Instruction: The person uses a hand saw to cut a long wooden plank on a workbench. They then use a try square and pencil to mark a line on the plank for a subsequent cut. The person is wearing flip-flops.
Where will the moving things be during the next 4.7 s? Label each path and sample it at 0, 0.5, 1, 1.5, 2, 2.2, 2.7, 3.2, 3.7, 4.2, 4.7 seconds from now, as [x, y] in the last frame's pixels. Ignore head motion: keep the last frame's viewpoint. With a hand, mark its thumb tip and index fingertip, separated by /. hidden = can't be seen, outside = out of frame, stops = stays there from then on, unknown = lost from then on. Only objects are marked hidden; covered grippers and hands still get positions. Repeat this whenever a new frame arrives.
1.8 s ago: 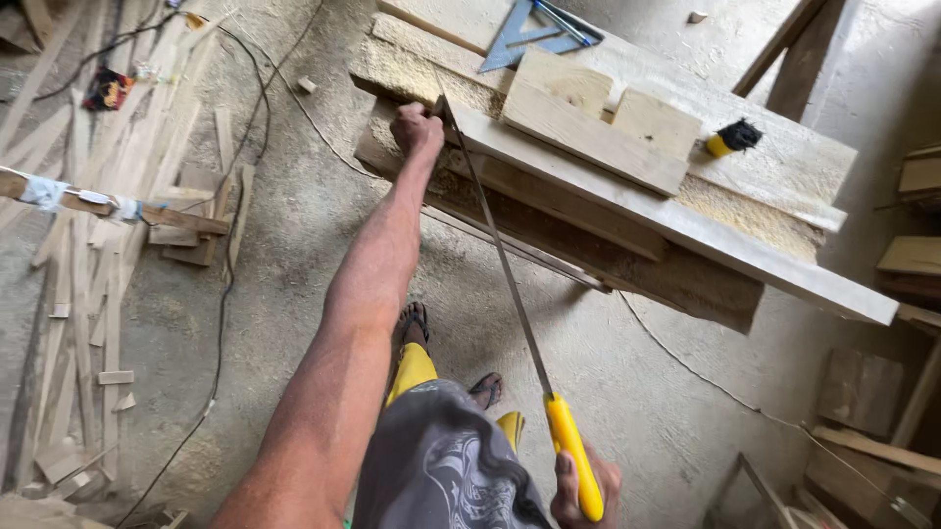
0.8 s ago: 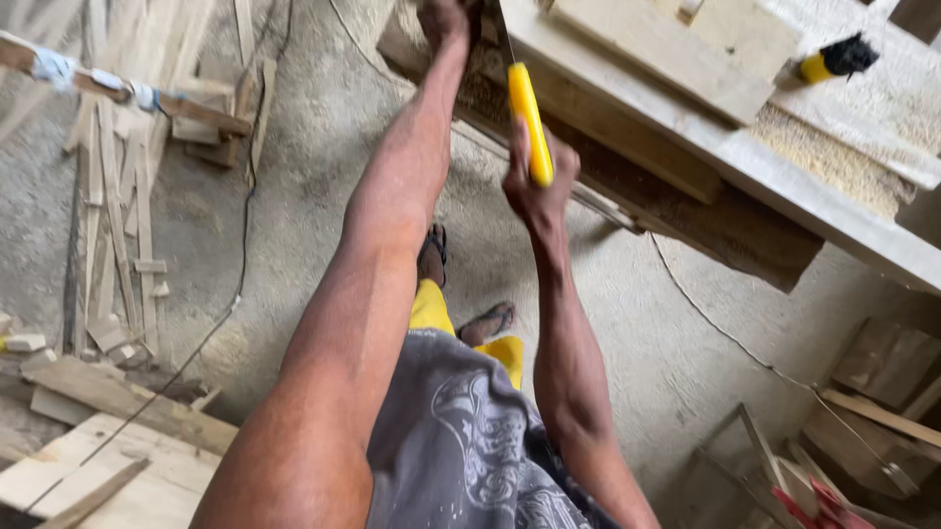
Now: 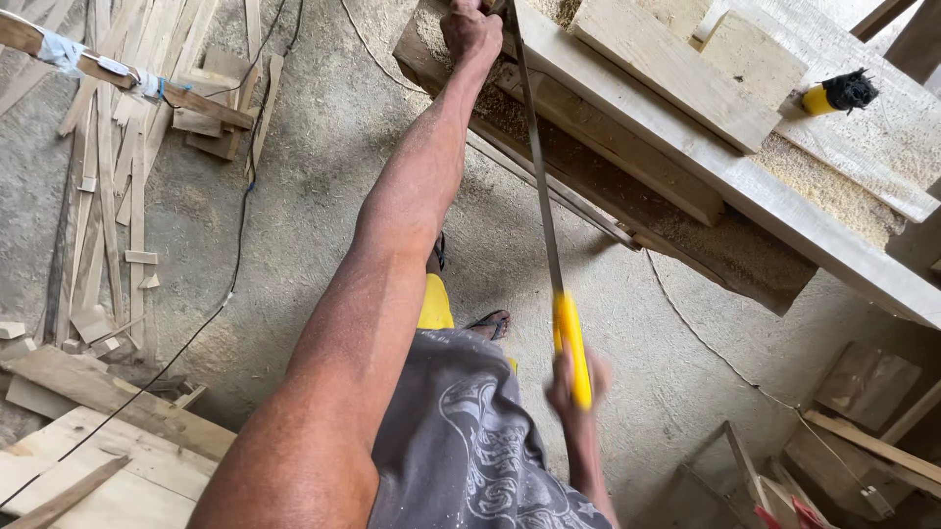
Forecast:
hand saw with yellow handle: [547, 220] [537, 103] [534, 57] [551, 209] [556, 262] [539, 168] [557, 268] [548, 194] [533, 68] [535, 62] [553, 232]
long pale wooden plank: [735, 173] [739, 170] [747, 156] [748, 162] [747, 169] [737, 177] [740, 176] stops
left hand: [482, 22]/[484, 8] [461, 1]/[476, 14] outside [484, 1]/outside [487, 17]/[492, 3] [471, 2]/outside [485, 24]/[489, 12] [486, 17]/[485, 4] outside/[476, 3] [485, 9]/[479, 4] [493, 14]/outside
right hand: [566, 340]/[560, 339] [539, 197]/[537, 206] [537, 154]/[532, 164] [563, 324]/[563, 323] [572, 378]/[568, 387] [550, 253]/[547, 255] [571, 380]/[564, 388] [555, 277]/[555, 269] [537, 154]/[529, 170] [528, 152]/[526, 158] [567, 343]/[560, 356]

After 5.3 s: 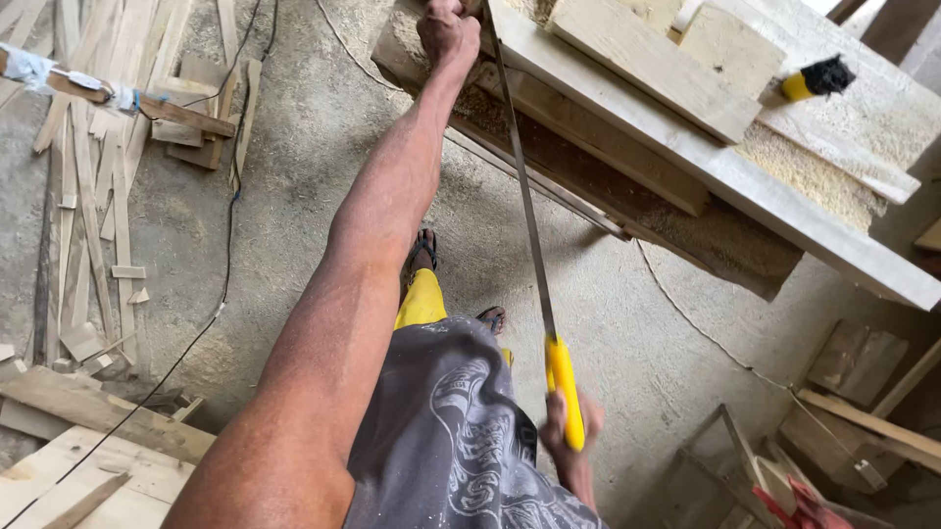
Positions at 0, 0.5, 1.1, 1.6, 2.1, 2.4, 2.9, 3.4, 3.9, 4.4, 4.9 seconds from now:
hand saw with yellow handle: [538, 264] [521, 140] [506, 49] [504, 77] [536, 238] [495, 48] [517, 111] [542, 257] [526, 220] [507, 60] [512, 80]
left hand: [461, 22]/[462, 7] [452, 20]/[454, 7] outside [445, 11]/[448, 12] [461, 20]/[463, 16] [446, 6]/[448, 6] [451, 14]/[455, 9] [464, 14]/[467, 6] [460, 22]/[453, 5] stops
right hand: [560, 373]/[553, 382] [526, 226]/[526, 240] [517, 144]/[513, 154] [511, 166]/[510, 175] [549, 349]/[544, 352] [503, 125]/[501, 137] [522, 194]/[523, 192] [555, 367]/[550, 374] [541, 318]/[536, 322] [514, 149]/[509, 166] [513, 177]/[511, 184]

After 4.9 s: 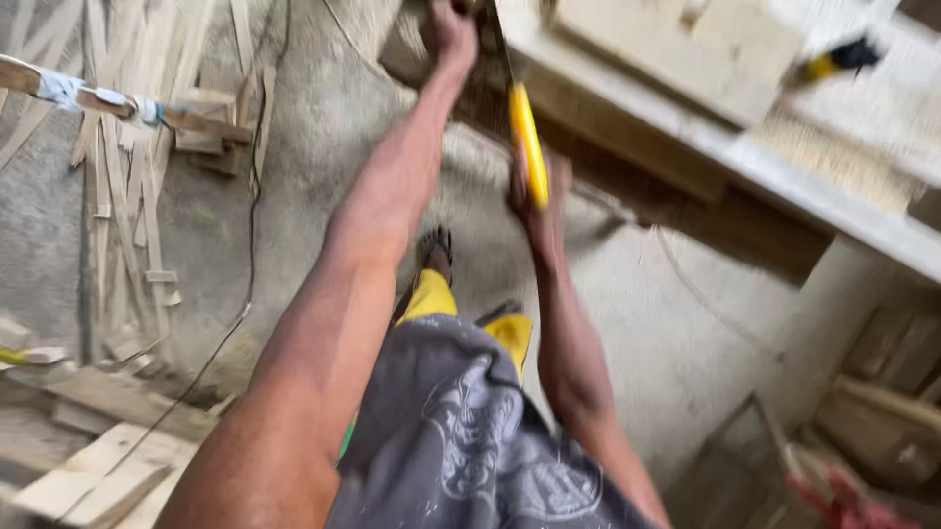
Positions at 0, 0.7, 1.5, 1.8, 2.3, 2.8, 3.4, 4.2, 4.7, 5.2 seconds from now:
hand saw with yellow handle: [515, 82] [518, 78] [507, 71] [547, 246] [533, 207] [515, 61] [496, 29] [530, 168] [511, 99] [511, 101]
long pale wooden plank: [735, 153] [736, 166] [731, 162] [731, 147] [733, 165] [737, 150] [727, 161] [736, 164] [722, 180] [732, 141]
left hand: [458, 26]/[455, 16] [464, 24]/[456, 4] [447, 10]/[458, 20] [468, 25]/[475, 24] [466, 28]/[461, 6] [441, 7]/[449, 14] [458, 35]/[463, 47] [462, 18]/[464, 18] [461, 45]/[462, 41] [465, 24]/[463, 7]
right hand: [519, 180]/[517, 187] [512, 159]/[516, 178] [517, 150]/[513, 161] [562, 360]/[557, 367] [551, 308]/[547, 308] [523, 160]/[522, 175] [516, 119]/[514, 137] [538, 239]/[535, 246] [520, 161]/[517, 179] [518, 189]/[517, 196]

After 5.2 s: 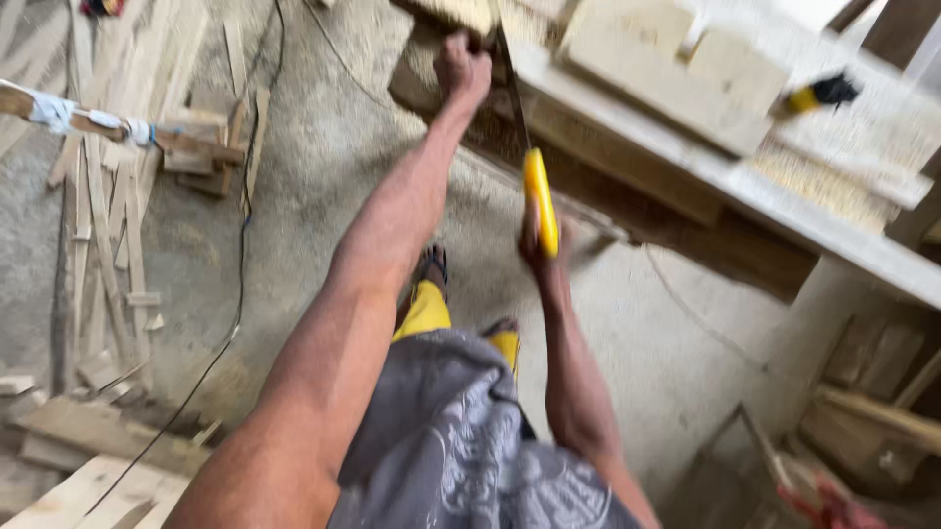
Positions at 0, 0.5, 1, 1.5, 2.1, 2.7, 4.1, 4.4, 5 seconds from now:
hand saw with yellow handle: [528, 140] [527, 178] [522, 175] [532, 173] [542, 134] [702, 7] [488, 394] [498, 416] [544, 407]
long pale wooden plank: [731, 179] [730, 209] [724, 189] [733, 196] [726, 202] [726, 202] [726, 202] [736, 200] [690, 199]
small wooden offcut: hidden hidden [494, 65] [491, 67] [478, 64] [467, 28] hidden hidden hidden
left hand: [473, 64]/[470, 49] [492, 89]/[487, 83] [488, 91]/[487, 79] [486, 71]/[475, 45] [473, 75]/[475, 63] outside [769, 176]/[771, 174] [819, 273]/[833, 269] [880, 304]/[904, 313]
right hand: [534, 221]/[533, 228] [540, 265]/[538, 283] [534, 273]/[529, 294] [539, 225]/[538, 237] [569, 214]/[562, 233] [690, 124]/[644, 163] [490, 416]/[459, 400] [495, 438]/[473, 422] [567, 429]/[538, 401]

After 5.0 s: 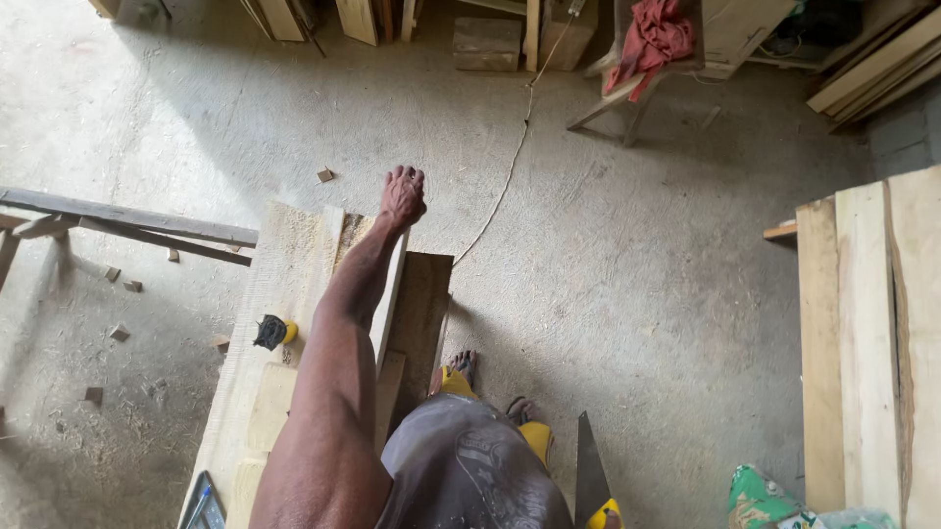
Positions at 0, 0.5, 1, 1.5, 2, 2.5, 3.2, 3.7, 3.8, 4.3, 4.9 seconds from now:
hand saw with yellow handle: [593, 485] [577, 433] [564, 412] [541, 458] [452, 470] [441, 484] [464, 515] [429, 473] [415, 449] [405, 419] [397, 408]
long pale wooden plank: [376, 353] [363, 390] [352, 447] [351, 433] [324, 448] [333, 514] [333, 509] [336, 516] [333, 512] [330, 513] [330, 505]
left hand: [419, 197]/[421, 176] [408, 239]/[410, 229] [393, 305]/[394, 296] [385, 328]/[359, 312] [383, 318]/[360, 304] [356, 305]/[364, 317] [353, 303]/[361, 307] [354, 308]/[366, 316] stops
right hand: [608, 456]/[589, 488] [597, 455]/[594, 478] [591, 461]/[588, 473] outside outside outside outside outside outside [460, 504]/[472, 516] [444, 487]/[455, 498]

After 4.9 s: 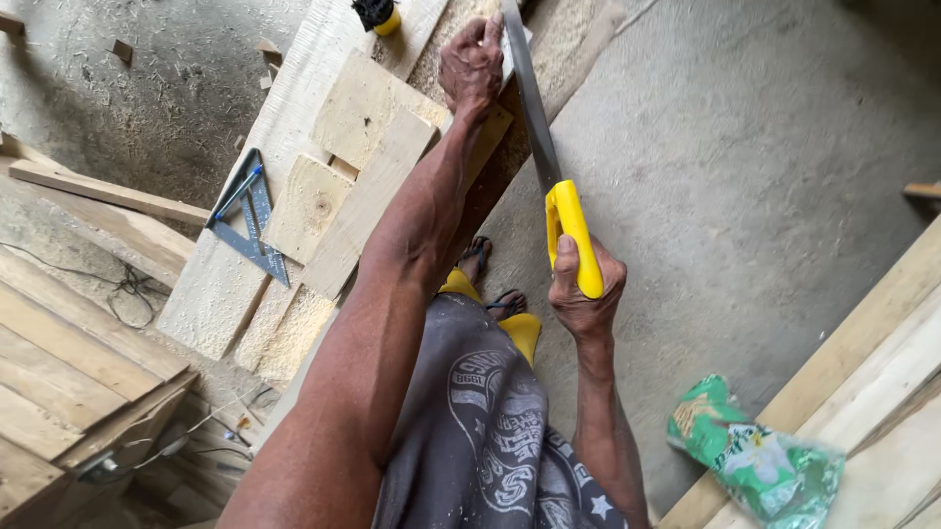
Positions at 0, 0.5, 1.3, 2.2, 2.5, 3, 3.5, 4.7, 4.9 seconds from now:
hand saw with yellow handle: [544, 147] [544, 182] [543, 162] [560, 286] [540, 136] [542, 176] [548, 266] [560, 298] [543, 149]
long pale wooden plank: [375, 250] [398, 240] [379, 248] [381, 246] [384, 250] [384, 246] [384, 256] [382, 245] [386, 256]
left hand: [488, 24]/[490, 46] [489, 69]/[483, 59] [460, 172]/[410, 123] [454, 170]/[410, 118] [458, 167]/[412, 116] [458, 167]/[410, 115] [452, 179]/[408, 127] [458, 179]/[412, 126] [458, 175]/[412, 122]
right hand: [568, 256]/[567, 275] [563, 272]/[561, 286] [558, 251]/[555, 264] [572, 394]/[568, 385] [556, 214]/[549, 213] [555, 264]/[551, 270] [562, 363]/[560, 366] [572, 407]/[571, 412] [548, 240]/[549, 250]

